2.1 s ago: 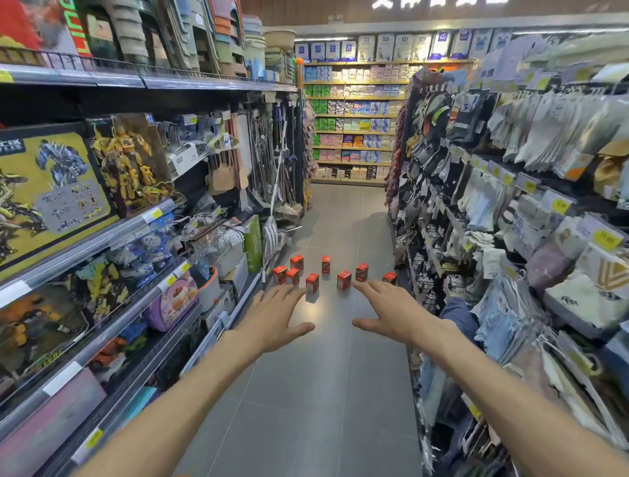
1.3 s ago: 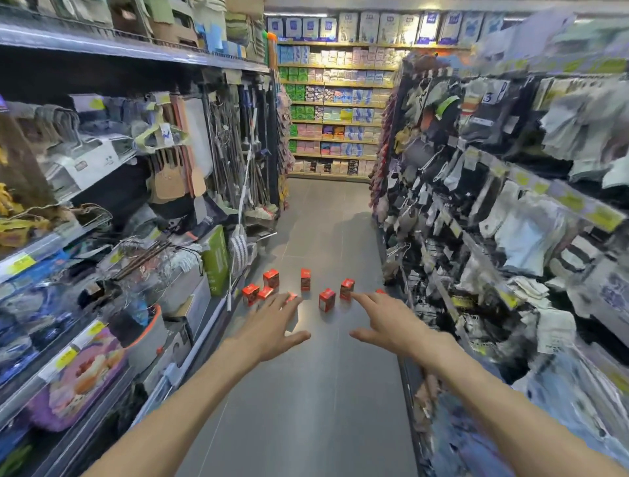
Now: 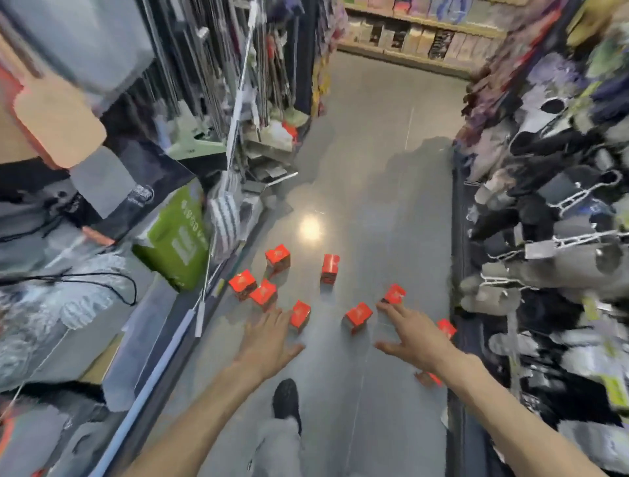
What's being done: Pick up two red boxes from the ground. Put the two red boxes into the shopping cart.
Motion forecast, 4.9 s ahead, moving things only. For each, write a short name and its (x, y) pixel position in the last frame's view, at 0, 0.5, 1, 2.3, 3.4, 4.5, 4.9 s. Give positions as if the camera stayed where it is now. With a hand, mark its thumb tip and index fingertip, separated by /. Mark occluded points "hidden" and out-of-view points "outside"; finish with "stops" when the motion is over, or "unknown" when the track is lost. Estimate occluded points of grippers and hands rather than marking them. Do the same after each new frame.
red box: (300, 316) (300, 316) (300, 316) (290, 264) hidden hidden hidden
red box: (358, 317) (358, 317) (358, 317) (347, 251) hidden hidden hidden
left hand: (304, 342)/(291, 307) (311, 310)/(299, 294) (304, 323)/(292, 304) (294, 272)/(287, 250) unknown
right hand: (377, 343)/(379, 302) (359, 304)/(361, 279) (355, 338)/(355, 315) (351, 259)/(352, 240) unknown

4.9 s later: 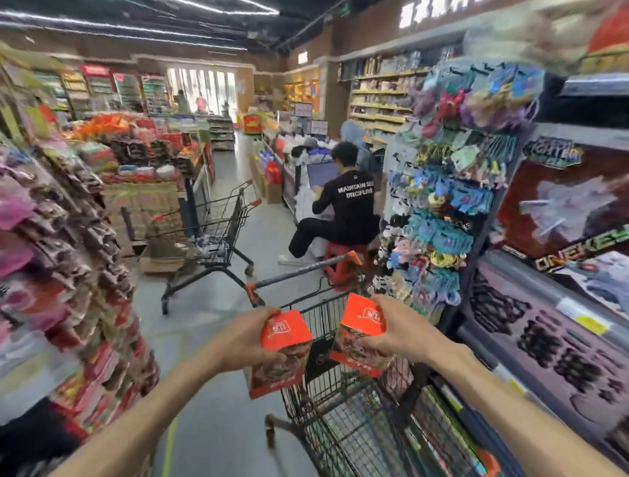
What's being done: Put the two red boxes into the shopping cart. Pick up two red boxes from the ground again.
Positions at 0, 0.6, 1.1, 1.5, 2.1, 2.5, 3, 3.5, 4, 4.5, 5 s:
red box: (281, 352) (364, 289) (382, 337) (378, 357) (378, 351) (376, 349) (376, 347) (374, 340) (374, 340) hidden hidden
red box: (362, 334) (412, 319) (412, 364) (400, 398) (391, 387) (385, 382) (388, 383) (388, 379) hidden hidden hidden
left hand: (287, 357)/(281, 308) (364, 314)/(373, 291) (369, 361)/(387, 345) (366, 380)/(382, 364) (362, 372)/(383, 360) (359, 371)/(381, 362) (361, 368)/(383, 360) (365, 369)/(380, 359) (429, 377)/(455, 371) outside unknown
right hand: (356, 345)/(367, 305) (404, 322)/(428, 306) (398, 367)/(430, 369) (388, 405)/(417, 402) (384, 397)/(403, 386) (376, 396)/(398, 383) (381, 397)/(393, 382) (382, 394)/(395, 380) (455, 434)/(489, 443) unknown

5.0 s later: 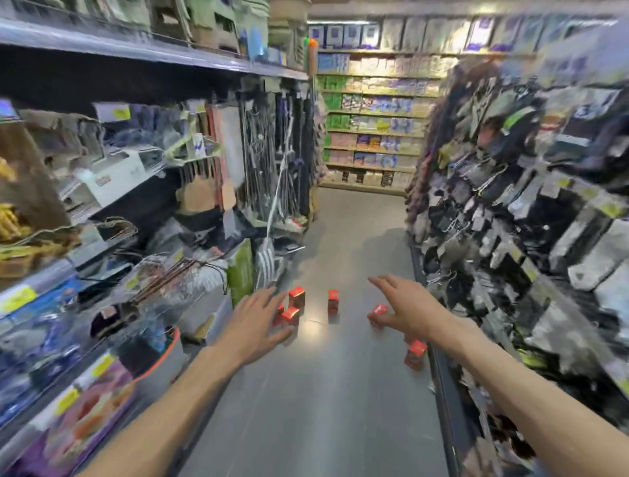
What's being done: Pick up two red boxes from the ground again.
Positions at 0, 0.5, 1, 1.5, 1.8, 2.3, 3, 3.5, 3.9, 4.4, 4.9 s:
red box: (291, 318) (291, 318) (291, 318) (291, 318) (291, 318) (291, 318) (291, 314) (286, 307) (274, 260) (256, 218) (278, 258)
red box: (297, 298) (297, 298) (297, 298) (297, 298) (297, 298) (297, 298) (296, 298) (296, 289) (287, 244) (260, 199) (242, 226)
left hand: (294, 326)/(284, 289) (309, 227)/(302, 211) (311, 208)/(304, 198) (294, 227)/(287, 222) (293, 253)/(284, 255) (297, 308)/(284, 302) (295, 312)/(285, 305) (292, 303)/(280, 300) (282, 256)/(269, 252) (268, 209)/(245, 207) (288, 239)/(259, 245)
right hand: (369, 315)/(370, 277) (355, 229)/(358, 209) (342, 198)/(343, 185) (315, 210)/(314, 201) (308, 231)/(305, 224) (303, 277)/(299, 273) (299, 291)/(292, 283) (300, 282)/(294, 277) (291, 234)/(282, 229) (276, 186)/(256, 183) (264, 205)/(241, 203)

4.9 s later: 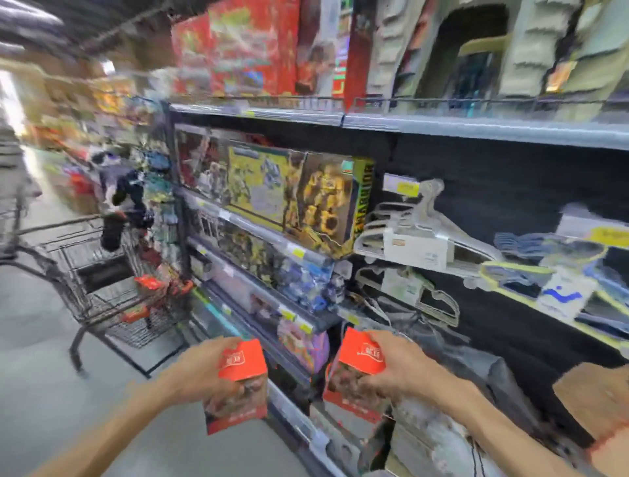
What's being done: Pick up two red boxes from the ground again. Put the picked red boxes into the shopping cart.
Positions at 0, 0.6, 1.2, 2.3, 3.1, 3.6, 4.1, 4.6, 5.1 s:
red box: (237, 385) (42, 323) outside (127, 234) (162, 289) (162, 290) (162, 289) (154, 273) hidden
red box: (358, 375) (147, 288) (76, 232) (150, 243) (161, 284) (168, 288) (170, 292) (162, 276) hidden
left hand: (242, 390)/(242, 339) (48, 314)/(41, 289) outside (120, 229)/(139, 230) (154, 293)/(168, 283) (153, 294)/(165, 283) (154, 293)/(165, 283) (151, 277)/(162, 272) (146, 241)/(165, 242)
right hand: (358, 382)/(361, 344) (140, 287)/(144, 268) (67, 230)/(73, 216) (138, 242)/(160, 238) (152, 290)/(171, 281) (162, 297)/(175, 285) (166, 305)/(177, 291) (157, 284)/(171, 276) (142, 255)/(163, 252)

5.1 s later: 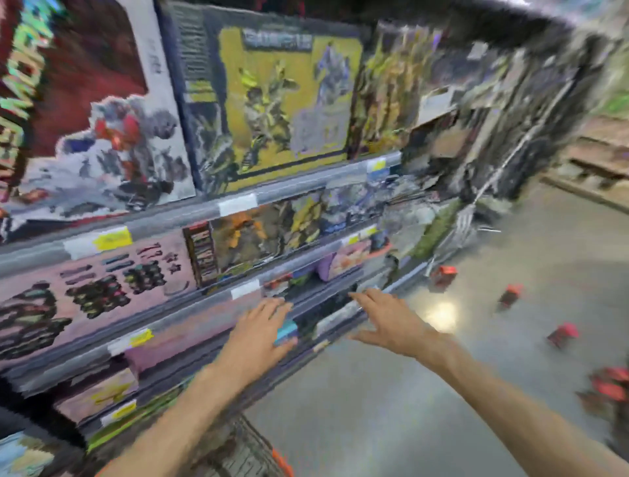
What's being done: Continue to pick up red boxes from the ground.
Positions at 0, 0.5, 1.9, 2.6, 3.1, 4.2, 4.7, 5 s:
red box: (444, 277) (444, 277) (444, 277) (444, 277) (444, 277) (473, 272) (511, 211) (513, 180)
red box: (510, 296) (510, 296) (510, 296) (510, 296) (510, 296) (522, 279) (559, 209) (559, 169)
left hand: (296, 340)/(288, 309) (602, 246)/(578, 214) (584, 187)/(576, 179) (499, 230)/(493, 223) (460, 276)/(454, 263) (481, 268)/(477, 261) (526, 204)/(518, 196) (532, 172)/(521, 160)
right hand: (351, 336)/(353, 295) outside outside (556, 226)/(558, 223) (516, 272)/(520, 270) (519, 272)/(527, 273) (564, 205)/(564, 200) (567, 166)/(558, 156)

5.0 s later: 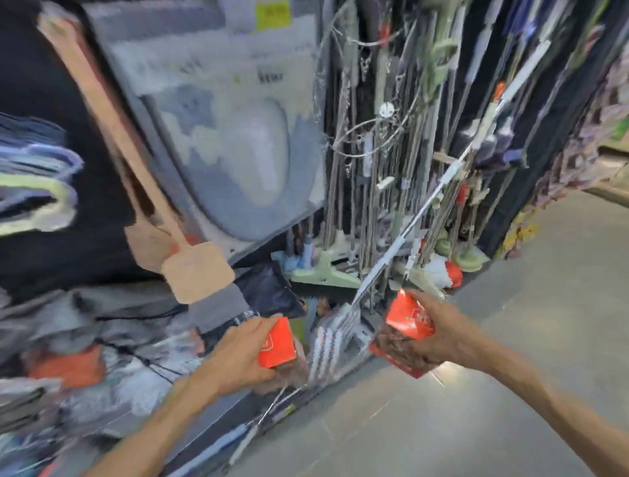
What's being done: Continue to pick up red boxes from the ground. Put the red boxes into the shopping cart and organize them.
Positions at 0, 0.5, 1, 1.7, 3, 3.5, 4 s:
red box: (282, 355) outside hidden hidden hidden hidden hidden
red box: (406, 332) outside hidden hidden hidden hidden hidden
left hand: (279, 375)/(281, 313) outside unknown
right hand: (402, 347)/(403, 292) outside unknown

